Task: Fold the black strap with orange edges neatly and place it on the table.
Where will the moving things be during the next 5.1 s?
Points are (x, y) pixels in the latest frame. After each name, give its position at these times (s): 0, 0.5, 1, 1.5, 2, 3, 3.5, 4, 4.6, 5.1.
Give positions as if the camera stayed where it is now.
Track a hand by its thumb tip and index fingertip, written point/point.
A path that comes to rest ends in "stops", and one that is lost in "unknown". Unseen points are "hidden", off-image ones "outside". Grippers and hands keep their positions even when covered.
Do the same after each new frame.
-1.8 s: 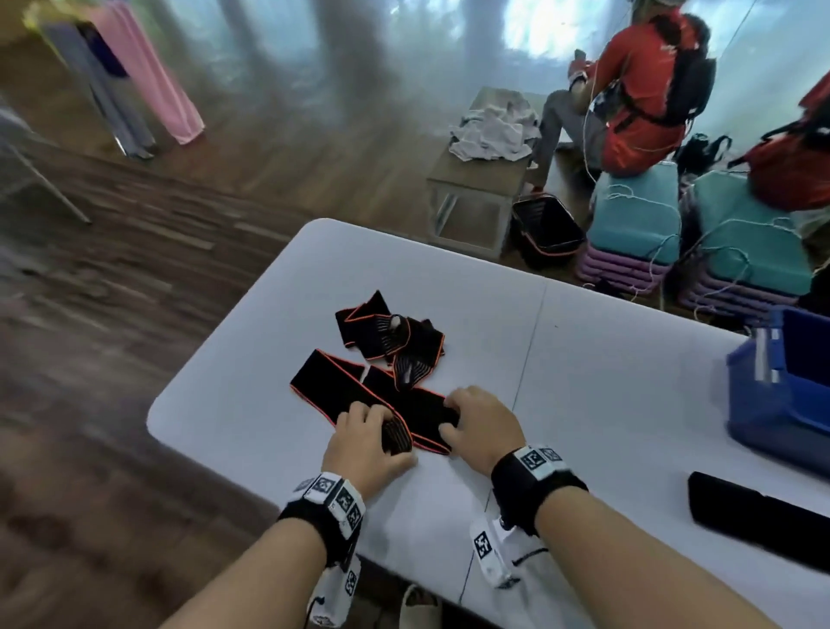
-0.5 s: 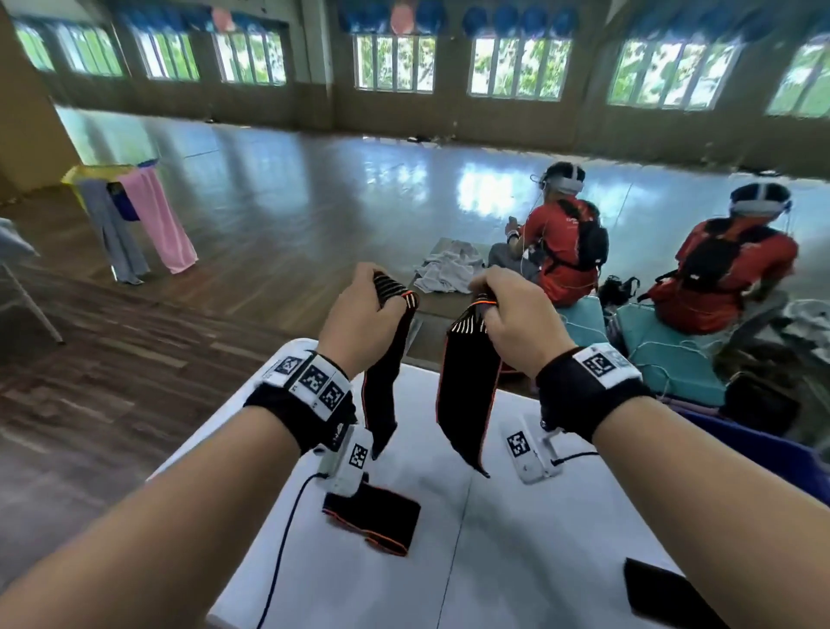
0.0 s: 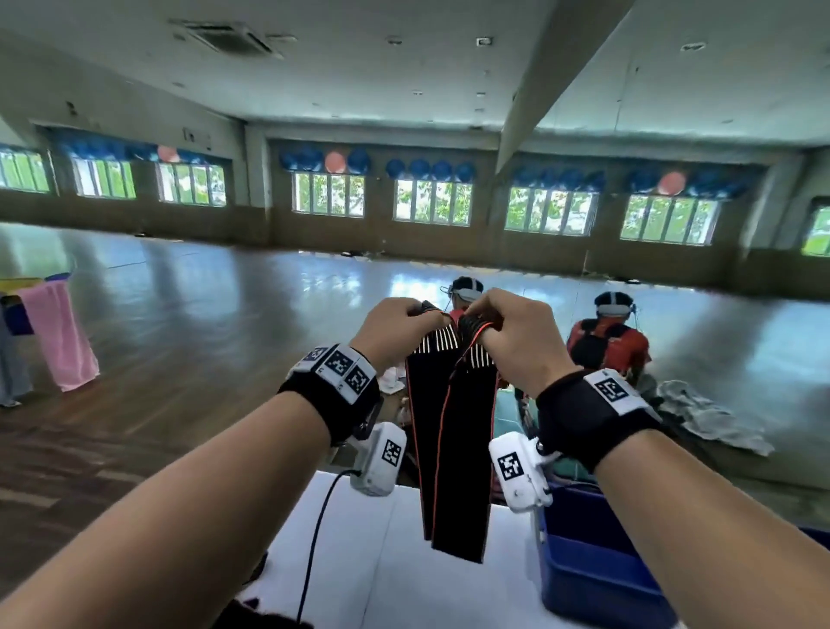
black strap with orange edges: (424, 428) (489, 448) (505, 424) (488, 409) (475, 435) (434, 599) outside outside outside outside
black strap with orange edges: (466, 441) (520, 450) (510, 425) (494, 412) (479, 437) (434, 599) outside outside outside outside
left hand: (449, 317)/(433, 333) (544, 300)/(527, 325) (514, 286)/(523, 287) (510, 274)/(508, 274) (490, 310)/(498, 295) outside outside outside outside outside
right hand: (484, 329)/(470, 323) (524, 309)/(532, 289) (534, 297)/(530, 287) (514, 292)/(528, 296) (505, 295)/(509, 301) (462, 470)/(464, 478) (460, 523)/(460, 531) (469, 535)/(470, 542) outside outside

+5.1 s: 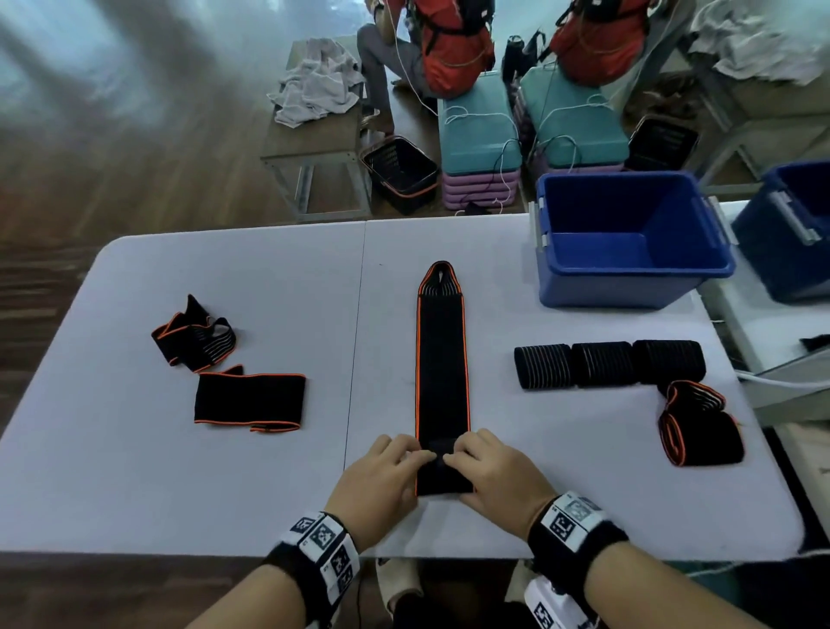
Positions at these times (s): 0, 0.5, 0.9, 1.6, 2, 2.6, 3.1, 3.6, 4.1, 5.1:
black strap with orange edges: (442, 380) (438, 369) (435, 370) (433, 358) (433, 356) (430, 362) (424, 368) (422, 375) (423, 383) (451, 375)
black strap with orange edges: (442, 380) (438, 369) (435, 370) (433, 358) (433, 356) (430, 362) (424, 368) (422, 375) (423, 383) (451, 375)
left hand: (410, 492)/(432, 460) (419, 455)/(418, 465) (426, 456)/(436, 433) (415, 435)/(424, 413) (418, 408)/(417, 412) (421, 420)/(426, 386) (417, 410)/(417, 371) (423, 416)/(419, 381) (409, 382)/(403, 399) (440, 338)/(453, 350)
right hand: (461, 498)/(449, 468) (462, 456)/(470, 462) (460, 445)/(469, 427) (460, 429)/(453, 414) (456, 409)/(464, 414) (455, 426)/(445, 393) (445, 398)/(449, 364) (445, 417)/(439, 381) (432, 379)/(443, 374) (461, 342)/(455, 359)

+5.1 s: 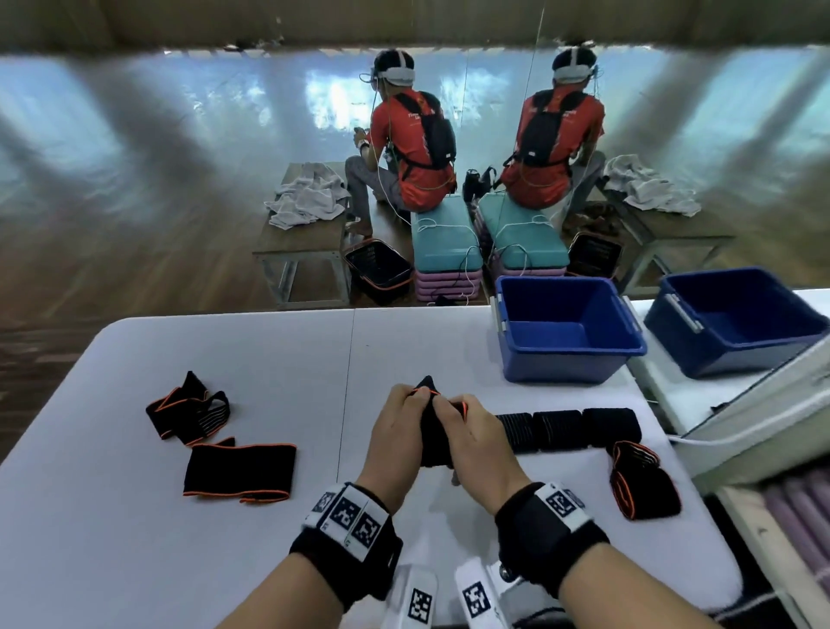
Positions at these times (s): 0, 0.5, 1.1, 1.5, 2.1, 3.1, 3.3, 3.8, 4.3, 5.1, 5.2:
black strap with orange edges: (434, 427) (514, 441) (596, 484) (593, 486) (581, 478) stops
black strap with orange edges: (434, 427) (514, 441) (596, 484) (593, 486) (581, 478) stops
black strap with orange edges: (240, 471) (240, 471) (240, 471) (240, 471) (218, 469) (308, 451) (340, 450) (342, 449) (366, 413) (482, 363) (504, 349)
black strap with orange edges: (188, 411) (188, 411) (188, 411) (188, 411) (188, 411) (228, 435) (246, 449) (276, 465) (314, 425) (389, 347) (408, 330)
left hand: (426, 394)/(436, 406) (500, 394)/(507, 417) (586, 472)/(578, 464) (570, 462)/(557, 456) (297, 461)/(301, 459) (224, 434)/(219, 413) (243, 445)/(241, 430) (292, 462)/(279, 451) (303, 403)/(299, 363) (367, 252)/(398, 248) (427, 260)/(473, 240)
right hand: (443, 397)/(438, 414) (521, 397)/(502, 425) (669, 483)/(672, 473) (660, 468)/(662, 463) (406, 445)/(408, 443) (313, 431)/(316, 448) (354, 430)/(362, 442) (347, 467)/(355, 441) (378, 402)/(371, 402) (478, 267)/(467, 272) (496, 253)/(490, 256)

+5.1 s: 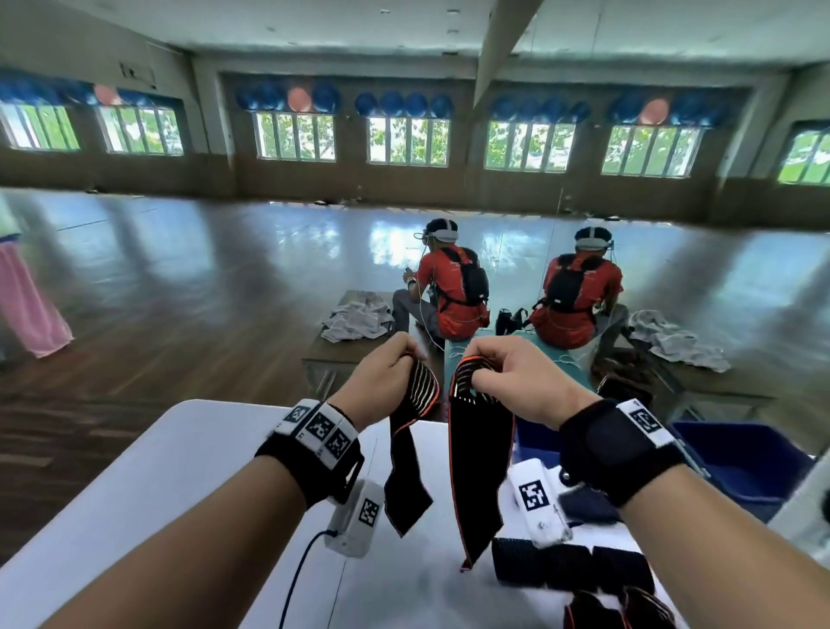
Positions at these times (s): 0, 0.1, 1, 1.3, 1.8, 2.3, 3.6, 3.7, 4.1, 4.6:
black strap with orange edges: (479, 460) (498, 449) (525, 433) (534, 432) (518, 414) (534, 410) (472, 380) (469, 388) (444, 390) (407, 436)
black strap with orange edges: (409, 447) (425, 432) (456, 445) (462, 426) (456, 422) (462, 403) (455, 397) (457, 406) (444, 411) (421, 466)
left hand: (402, 363)/(423, 363) (441, 373)/(474, 363) (466, 338)/(485, 324) (482, 335)/(472, 340) (473, 305)/(465, 298) (493, 277)/(485, 269) (479, 297)/(487, 273) (472, 300)/(477, 275) (453, 366)/(490, 360) (413, 528)/(445, 514)
right hand: (475, 381)/(467, 383) (488, 373)/(482, 374) (487, 352)/(481, 350) (492, 340)/(493, 345) (500, 332)/(494, 334) (523, 311)/(527, 308) (493, 306)/(496, 305) (479, 307)/(480, 303) (458, 286)/(460, 291) (434, 335)/(438, 345)

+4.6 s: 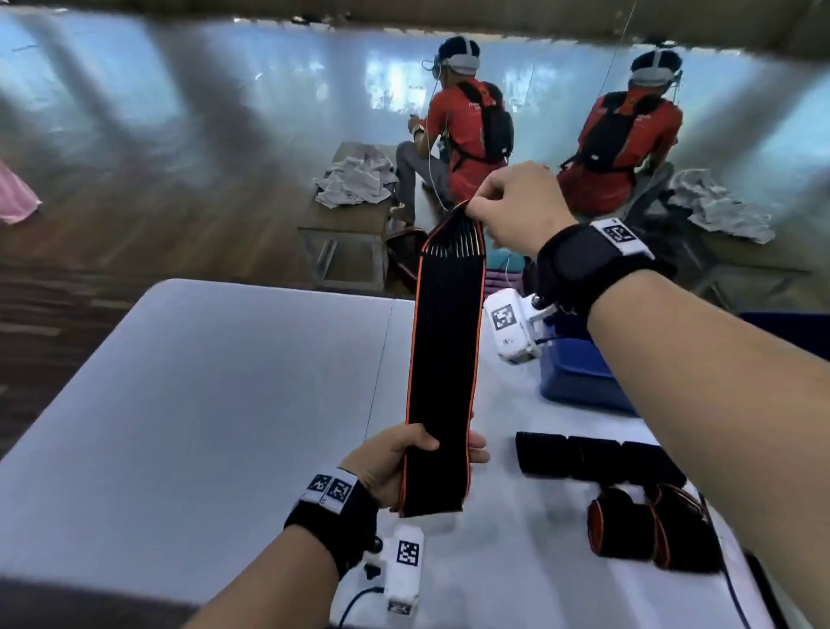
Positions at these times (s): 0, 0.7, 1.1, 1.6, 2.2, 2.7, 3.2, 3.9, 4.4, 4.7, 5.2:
black strap with orange edges: (444, 363) (426, 435) (432, 438) (438, 432) (438, 442) (439, 436) (439, 433) (439, 439) (440, 441) stops
black strap with orange edges: (444, 363) (426, 435) (432, 438) (438, 432) (438, 442) (439, 436) (439, 433) (439, 439) (440, 441) stops
left hand: (443, 450)/(479, 429) (397, 510)/(411, 505) (416, 508)/(415, 533) (422, 501)/(431, 530) (405, 543)/(424, 519) (416, 509)/(415, 520) (421, 528)/(430, 492) (418, 496)/(425, 474) (410, 510)/(419, 480) (417, 504)/(420, 509) (424, 489)/(427, 471)
right hand: (473, 204)/(477, 218) (460, 316)/(463, 318) (450, 343)/(450, 337) (461, 543)/(447, 502) (462, 555)/(445, 512) (459, 515)/(460, 512) (452, 511)/(452, 481) (458, 501)/(464, 489) (460, 516)/(455, 483) (462, 505)/(462, 507) (463, 488)/(464, 483)

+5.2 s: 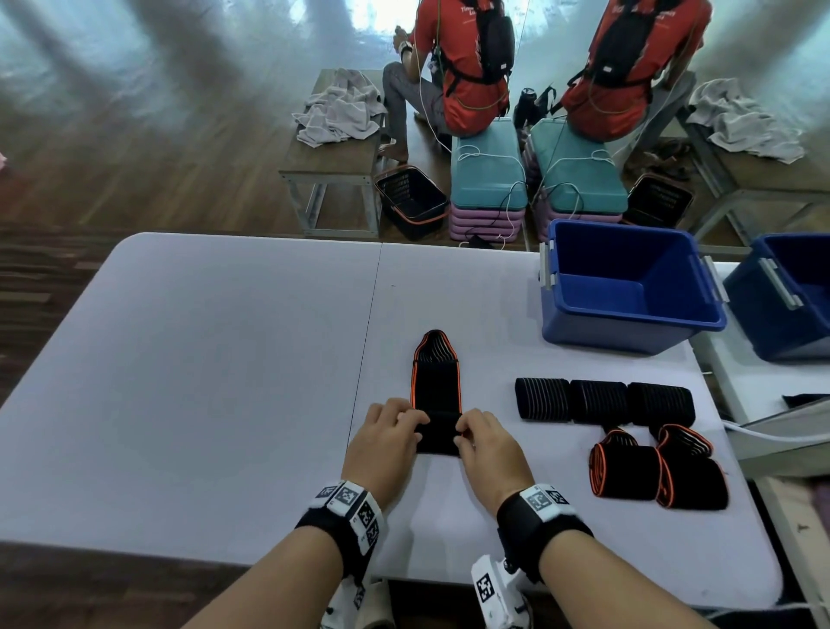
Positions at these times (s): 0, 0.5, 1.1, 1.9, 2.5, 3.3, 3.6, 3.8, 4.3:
black strap with orange edges: (436, 397) (436, 387) (438, 431) (476, 373) (487, 374) (524, 410) (549, 446) (550, 458) (567, 463)
black strap with orange edges: (436, 397) (436, 387) (438, 431) (476, 373) (487, 374) (524, 410) (549, 446) (550, 458) (567, 463)
left hand: (419, 441)/(422, 422) (415, 417)/(419, 404) (431, 435)/(418, 428) (473, 365)/(479, 351) (486, 355)/(491, 361) (532, 403)/(540, 379) (532, 444)/(526, 427) (536, 456)/(529, 441) (550, 425)/(541, 419)
right hand: (459, 438)/(460, 433) (461, 422)/(457, 408) (462, 439)/(455, 429) (492, 368)/(472, 358) (503, 369)/(486, 376) (552, 374)/(524, 395) (611, 431)/(612, 454) (675, 475)/(681, 464) (696, 449)/(698, 447)

